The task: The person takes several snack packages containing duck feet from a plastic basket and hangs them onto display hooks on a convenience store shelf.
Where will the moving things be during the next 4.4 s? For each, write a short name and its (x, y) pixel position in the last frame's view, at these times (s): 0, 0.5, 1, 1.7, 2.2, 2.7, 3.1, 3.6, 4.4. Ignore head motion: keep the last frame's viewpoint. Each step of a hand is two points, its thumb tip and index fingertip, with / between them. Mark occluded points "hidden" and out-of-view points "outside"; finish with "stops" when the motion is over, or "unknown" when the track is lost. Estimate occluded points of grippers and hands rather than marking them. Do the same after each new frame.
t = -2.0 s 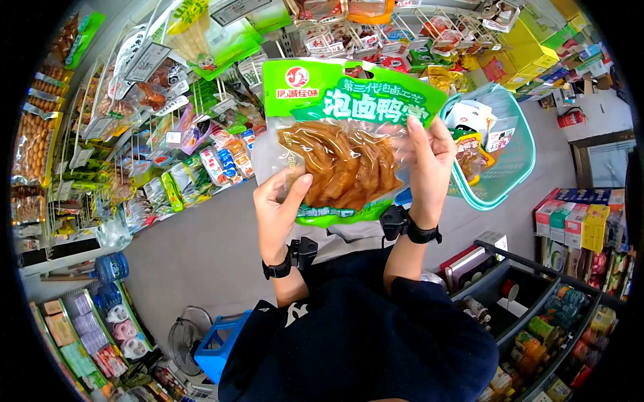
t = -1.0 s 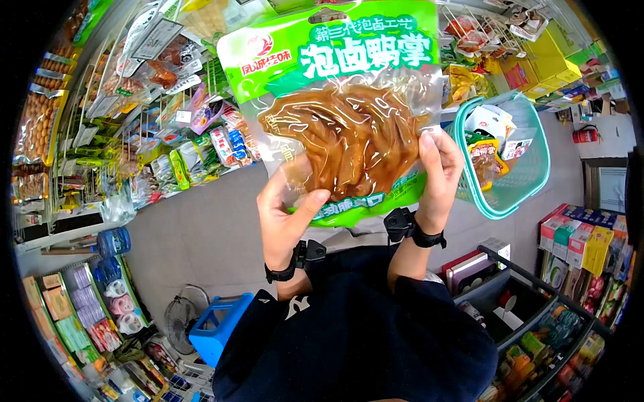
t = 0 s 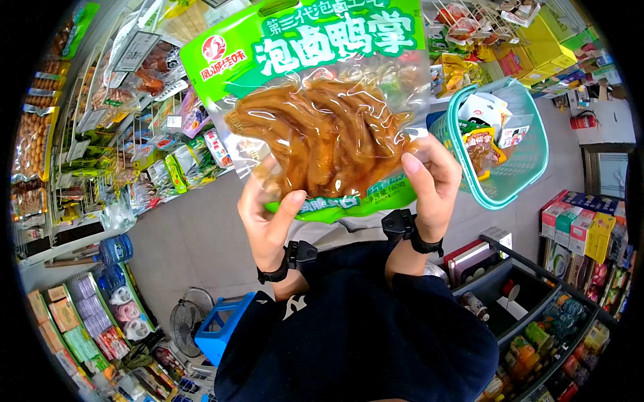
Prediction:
green duck feet package: (315, 113) (307, 109) (311, 110) (312, 110) (309, 109) (307, 108) (308, 108) (305, 111) (301, 111)
left hand: (300, 192)/(271, 151) (299, 188)/(269, 150) (299, 186)/(271, 150) (303, 186)/(274, 150) (298, 186)/(268, 150) (298, 184)/(268, 151) (299, 184)/(268, 150) (292, 193)/(261, 157) (289, 193)/(260, 158)
right hand: (406, 156)/(400, 142) (397, 155)/(394, 142) (400, 155)/(397, 132) (398, 148)/(397, 130) (401, 157)/(398, 131) (397, 159)/(396, 133) (399, 150)/(392, 131) (401, 159)/(398, 137) (393, 155)/(399, 156)

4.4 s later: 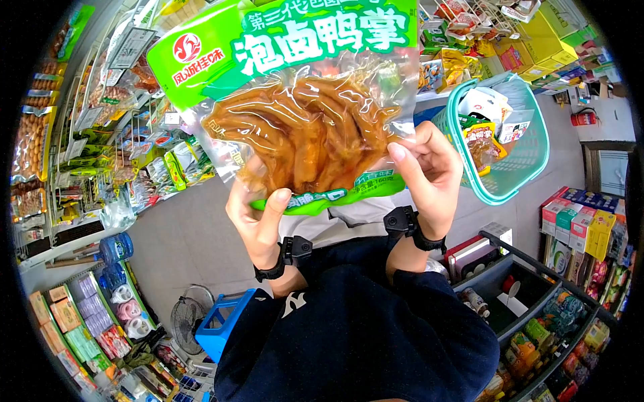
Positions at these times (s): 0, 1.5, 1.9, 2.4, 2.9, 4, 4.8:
green duck feet package: (297, 104) (298, 110) (298, 110) (298, 109) (296, 108) (295, 80) (376, 100)
left hand: (286, 187)/(256, 153) (282, 198)/(252, 157) (282, 197)/(254, 155) (282, 196)/(253, 157) (282, 194)/(253, 153) (311, 157)/(289, 132) (287, 169)/(250, 133)
right hand: (392, 147)/(397, 149) (404, 158)/(405, 154) (395, 162)/(399, 153) (392, 162)/(398, 154) (386, 166)/(396, 153) (328, 192)/(359, 92) (410, 149)/(419, 135)

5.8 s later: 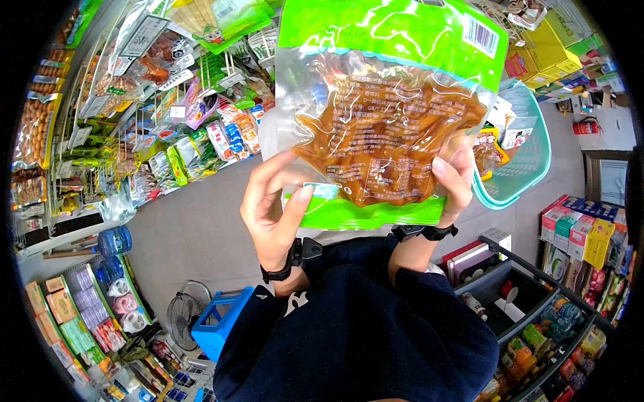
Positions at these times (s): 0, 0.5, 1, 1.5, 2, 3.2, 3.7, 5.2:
green duck feet package: (384, 115) (383, 114) (379, 113) (364, 101) (290, 88) (143, 97) (122, 113) (80, 232)
left hand: (310, 188)/(285, 150) (307, 186)/(284, 151) (302, 188)/(281, 153) (276, 187)/(253, 154) (221, 194)/(201, 166) (128, 197)/(117, 180) (114, 196)/(89, 186) (92, 269)/(83, 242)
right hand: (438, 164)/(434, 114) (434, 161)/(433, 115) (431, 162)/(430, 116) (415, 163)/(419, 129) (349, 161)/(362, 141) (204, 149)/(222, 132) (174, 152)/(183, 136) (99, 229)/(73, 164)

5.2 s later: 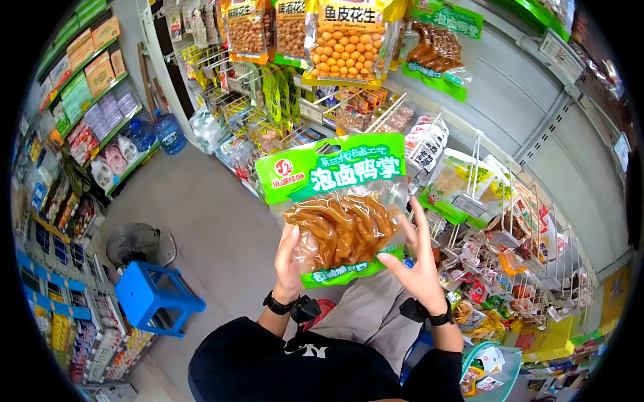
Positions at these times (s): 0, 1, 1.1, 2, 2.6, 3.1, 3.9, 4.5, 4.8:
green duck feet package: (339, 211) (434, 97) (435, 84) (441, 62) (439, 57) (437, 58) (426, 56) (437, 49) (433, 48)
left hand: (294, 228)/(308, 201) (389, 77)/(372, 24) (400, 67)/(395, 23) (433, 40)/(423, 0) (436, 26)/outside (419, 57)/(393, 10) (388, 67)/(385, 38) (405, 76)/(397, 49) unknown
right hand: (383, 255)/(410, 202) (482, 125)/(478, 106) (482, 112)/(478, 95) (478, 88)/(475, 71) (479, 78)/(476, 66) (478, 78)/(471, 70) (464, 76)/(460, 74) (468, 67)/(465, 66) (461, 66)/(460, 65)

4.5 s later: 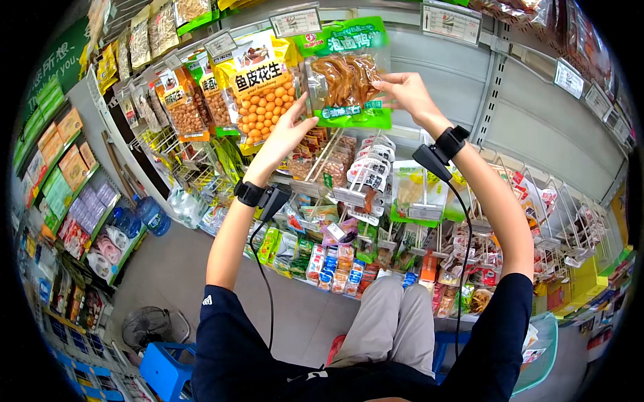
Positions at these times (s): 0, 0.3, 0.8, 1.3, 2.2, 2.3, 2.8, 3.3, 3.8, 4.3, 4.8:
right hand: (376, 79)/(376, 79) (372, 81)/(374, 79) (369, 89)/(373, 85) (376, 85)/(404, 66) (464, 247)/(461, 225) (470, 265)/(466, 251) (479, 304)/(476, 297) (513, 341)/(513, 336) (534, 368)/(534, 365) (517, 359)/(521, 356) (510, 358)/(514, 356)

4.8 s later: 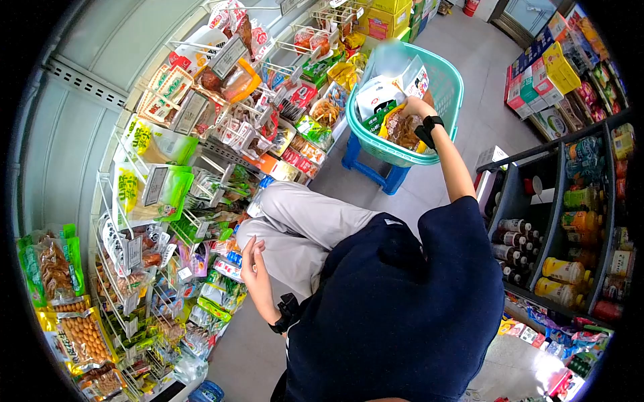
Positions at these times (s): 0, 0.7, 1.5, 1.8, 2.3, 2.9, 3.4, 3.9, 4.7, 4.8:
yellow duck feet package: (404, 129) (407, 127) (346, 121) (267, 174) (203, 225) (179, 251) stops
left hand: (258, 247)/(255, 236) (261, 249)/(257, 238) (271, 239)/(263, 225) (263, 235)/(233, 214) (222, 266)/(203, 258) (184, 298)/(175, 286) (186, 301)/(177, 291) (184, 305)/(185, 299) stops
right hand: (403, 115)/(404, 107) (415, 117)/(417, 110) (397, 63)/(383, 60) (318, 93)/(303, 88) (194, 146)/(184, 145) (218, 230)/(203, 219) (216, 259)/(212, 250) (222, 253)/(218, 247) (225, 247)/(221, 236) (223, 246)/(220, 235)

